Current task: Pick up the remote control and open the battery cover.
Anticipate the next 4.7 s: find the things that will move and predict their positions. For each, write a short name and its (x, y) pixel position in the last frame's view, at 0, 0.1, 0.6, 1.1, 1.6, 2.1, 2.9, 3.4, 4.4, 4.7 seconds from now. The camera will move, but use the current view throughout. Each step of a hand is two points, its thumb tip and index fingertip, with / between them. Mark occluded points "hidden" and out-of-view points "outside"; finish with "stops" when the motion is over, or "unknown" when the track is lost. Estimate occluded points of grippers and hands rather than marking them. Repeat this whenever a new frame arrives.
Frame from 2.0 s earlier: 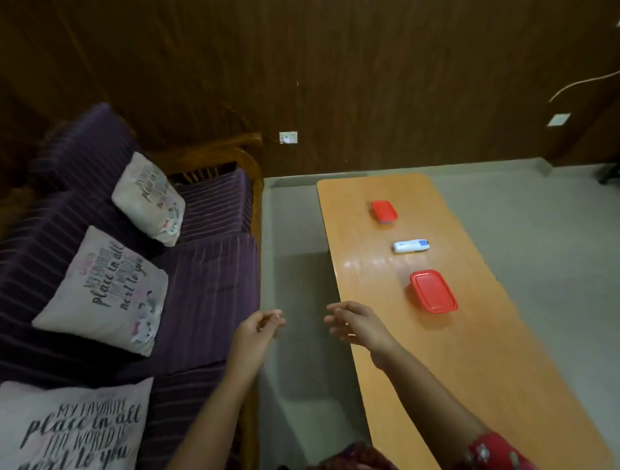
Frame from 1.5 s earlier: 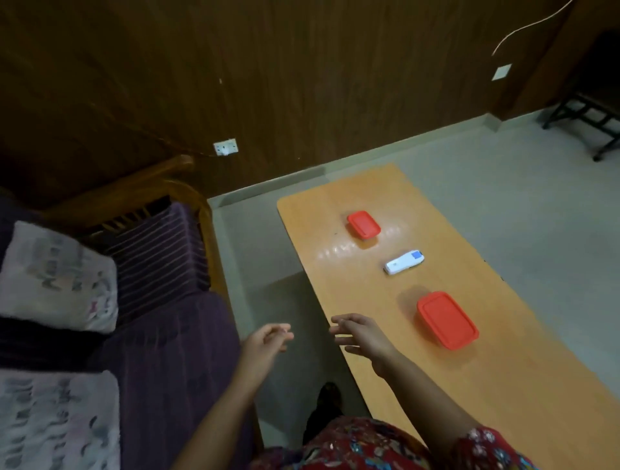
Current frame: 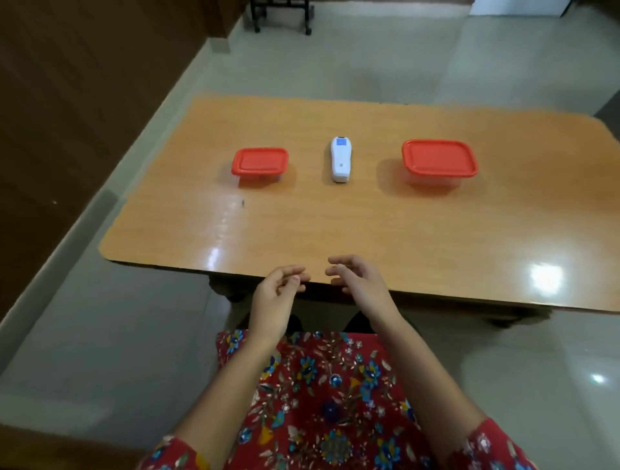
white remote control: (341, 159) (341, 159) (341, 159) (341, 158) (338, 171) (318, 203) (322, 230) (314, 231) (313, 200) (295, 200)
white battery cover: (341, 172) (341, 172) (341, 172) (340, 165) (345, 173) (336, 187) (305, 190) (297, 187) (326, 171) (302, 190)
left hand: (297, 274)/(306, 268) (294, 282)/(303, 276) (297, 243)/(307, 238) (289, 196)/(296, 189) (274, 190)/(284, 183) (287, 192)/(291, 192) (304, 192)/(305, 188) (304, 191)/(302, 192) (293, 193)/(293, 197) (285, 185)/(290, 182)
right hand: (337, 261)/(328, 259) (338, 272)/(330, 270) (355, 247)/(347, 244) (330, 173)/(352, 162) (336, 181)/(338, 181) (332, 211)/(347, 178) (308, 207)/(304, 214) (302, 207)/(296, 222) (324, 194)/(338, 181) (297, 215)/(308, 203)

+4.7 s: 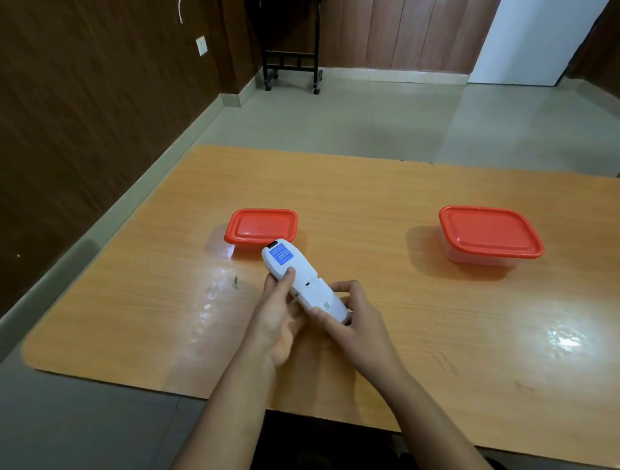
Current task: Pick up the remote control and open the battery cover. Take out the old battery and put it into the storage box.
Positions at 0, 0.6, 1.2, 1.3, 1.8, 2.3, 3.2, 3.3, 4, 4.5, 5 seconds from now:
white remote control: (305, 282) (279, 277) (304, 286) (306, 287) (318, 280) (316, 281) (305, 286) (304, 286) (306, 283) (310, 304) (308, 300)
white battery cover: (326, 301) (348, 296) (409, 278) (417, 281) stops
red battery: hidden (297, 293) (316, 307) (320, 308) (325, 308) (331, 308) hidden hidden (400, 288) stops
red battery: hidden (303, 288) (323, 304) (326, 304) (332, 305) (338, 306) (325, 301) (325, 301) (318, 308) (315, 329) (315, 318)
left hand: (294, 267)/(300, 260) (274, 263)/(272, 251) (291, 269)/(302, 258) (290, 269)/(303, 258) (311, 277)/(329, 272) (301, 271)/(319, 267) (286, 270)/(299, 260) (286, 270)/(298, 259) (295, 261)/(309, 260) (314, 279)/(322, 292) (303, 271)/(315, 279)
right hand: (310, 312)/(326, 292) (338, 307)/(353, 286) (392, 279)/(415, 263) (363, 276)/(374, 263) (319, 304)/(326, 300) (311, 305)/(319, 283) (384, 292)/(380, 287) (385, 292)/(382, 289) (325, 313)/(318, 277) (317, 347)/(316, 303) (322, 339)/(309, 306)

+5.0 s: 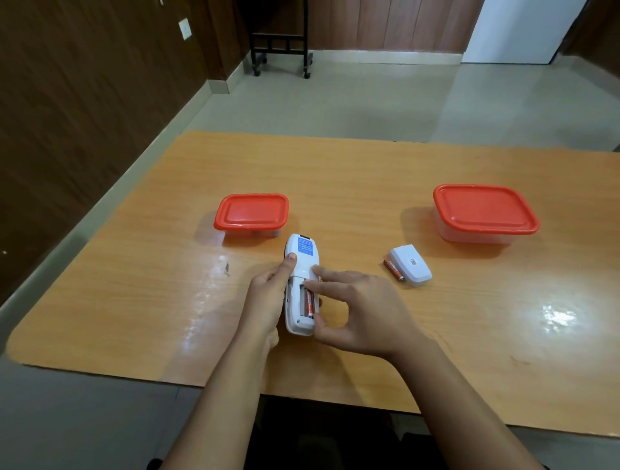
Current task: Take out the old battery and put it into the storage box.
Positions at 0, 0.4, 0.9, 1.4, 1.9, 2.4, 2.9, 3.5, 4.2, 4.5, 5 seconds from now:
white remote control: (301, 283) (302, 277) (309, 276) (317, 267) (335, 247) stops
red battery: (309, 301) (317, 287) (388, 270) stops
large clear plastic box: (480, 233) (480, 233) (480, 233) (480, 233) (480, 233) (480, 233) (500, 267) (510, 328) (506, 325) (507, 324) (525, 323)
large red lid: (485, 209) (485, 209) (485, 209) (485, 209) (485, 209) (485, 209) (508, 247) (510, 308) (480, 304) (495, 299) (555, 269)
left hand: (295, 254)/(308, 262) (293, 255)/(304, 257) (301, 260)/(310, 256) (306, 260)/(320, 250) (299, 252)/(309, 245) (357, 252)/(374, 247) (427, 310)/(413, 265) (509, 366)/(433, 272) (505, 369)/(441, 284) (507, 369)/(448, 296) (507, 369)/(451, 292)
right hand: (316, 322)/(303, 290) (313, 291)/(307, 281) (387, 263)/(388, 269) (317, 300)/(324, 273) (329, 271)/(352, 254) (511, 225)/(525, 236) (540, 273)/(538, 270) (587, 280)/(586, 284) (516, 248)/(522, 255) (553, 243)/(543, 249) outside/(602, 274)

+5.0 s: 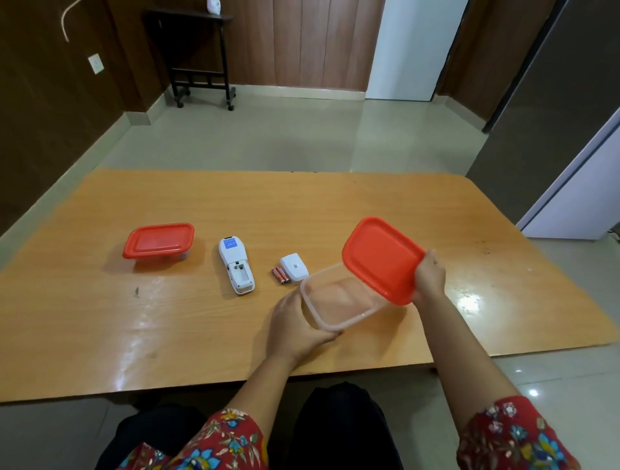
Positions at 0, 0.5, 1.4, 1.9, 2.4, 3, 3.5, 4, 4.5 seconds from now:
red battery: (278, 276) (278, 276) hidden hidden (310, 291) (325, 301) (325, 301) hidden hidden
large clear plastic box: (344, 296) (345, 292) (338, 290) (338, 290) (338, 290) (345, 290) (321, 300) (313, 323) (315, 323)
large red lid: (385, 260) (403, 270) (397, 275) (397, 275) (397, 275) (395, 273) (395, 260) (316, 297) (316, 298)
left hand: (344, 330)/(314, 285) (348, 330)/(304, 279) (227, 297)/(223, 284) (228, 297)/(224, 285) (287, 313)/(281, 289) (349, 333)/(298, 271) (303, 342)/(277, 279) (251, 275)/(265, 285) (269, 273)/(269, 289)
right hand: (429, 250)/(414, 260) (424, 292)/(428, 293) (273, 277)/(280, 269) (263, 287)/(267, 284) (325, 296)/(329, 297) (401, 262)/(414, 259) (375, 274)/(401, 240) (330, 330)/(301, 260) (311, 320)/(303, 259)

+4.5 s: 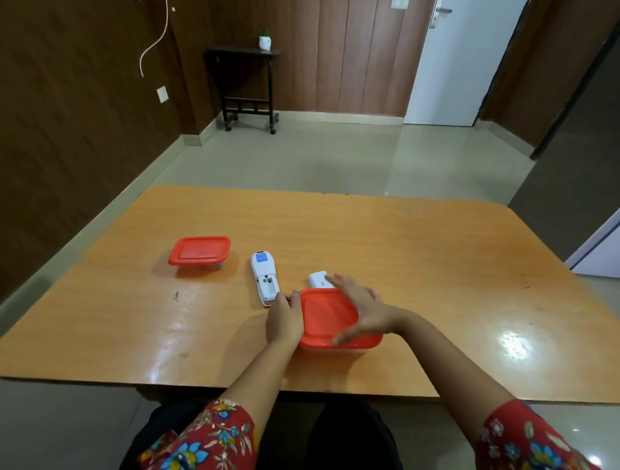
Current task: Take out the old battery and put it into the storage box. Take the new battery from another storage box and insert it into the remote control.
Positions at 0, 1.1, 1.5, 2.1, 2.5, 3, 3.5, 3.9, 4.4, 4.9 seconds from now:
large clear plastic box: (334, 341) (337, 340) (339, 335) (453, 245) (480, 224) (476, 224) (473, 215) stops
large red lid: (337, 317) (338, 318) (340, 313) (454, 233) (482, 210) (478, 210) (475, 204) stops
left hand: (294, 288)/(293, 304) (297, 286)/(302, 313) (305, 319)/(306, 320) (441, 236)/(433, 224) (468, 217)/(462, 211) (466, 210)/(459, 207) (431, 225)/(438, 228) (326, 284)/(341, 286) (205, 284)/(217, 278) (154, 280)/(158, 271)
right hand: (331, 338)/(327, 277) (376, 286)/(376, 307) (375, 323)/(376, 322) (480, 245)/(483, 242) (507, 222)/(510, 219) (506, 210)/(505, 218) (488, 244)/(479, 241) (400, 298)/(386, 294) (292, 307)/(279, 304) (197, 274)/(205, 235)

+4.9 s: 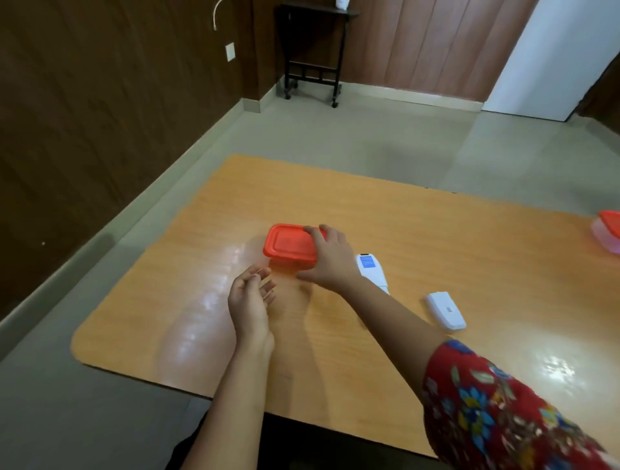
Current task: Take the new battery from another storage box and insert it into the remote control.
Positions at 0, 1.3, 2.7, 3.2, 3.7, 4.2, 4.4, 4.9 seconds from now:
white remote control: (372, 274) (372, 274) (372, 274) (372, 274) (372, 274) (372, 274) (372, 274) (383, 283)
small clear plastic box: (293, 261) (321, 321) (299, 300) stops
small red lid: (293, 242) (323, 304) (365, 285) (320, 243) (310, 253) stops
blue battery: hidden hidden (315, 291) (315, 291) (309, 287) (342, 278) (411, 302) (415, 312)
left hand: (256, 277)/(259, 265) (312, 340)/(291, 293) (300, 338)/(270, 272) (264, 282)/(263, 275) (271, 275)/(270, 266) (272, 271)/(277, 258) (298, 273)/(304, 260) (359, 297)/(364, 277)
right hand: (297, 273)/(307, 227) (303, 331)/(304, 313) (391, 250)/(379, 252) (346, 245)/(348, 229) (309, 284)/(314, 279) (340, 283)/(343, 282) (405, 299)/(395, 296) (387, 300)/(397, 317)

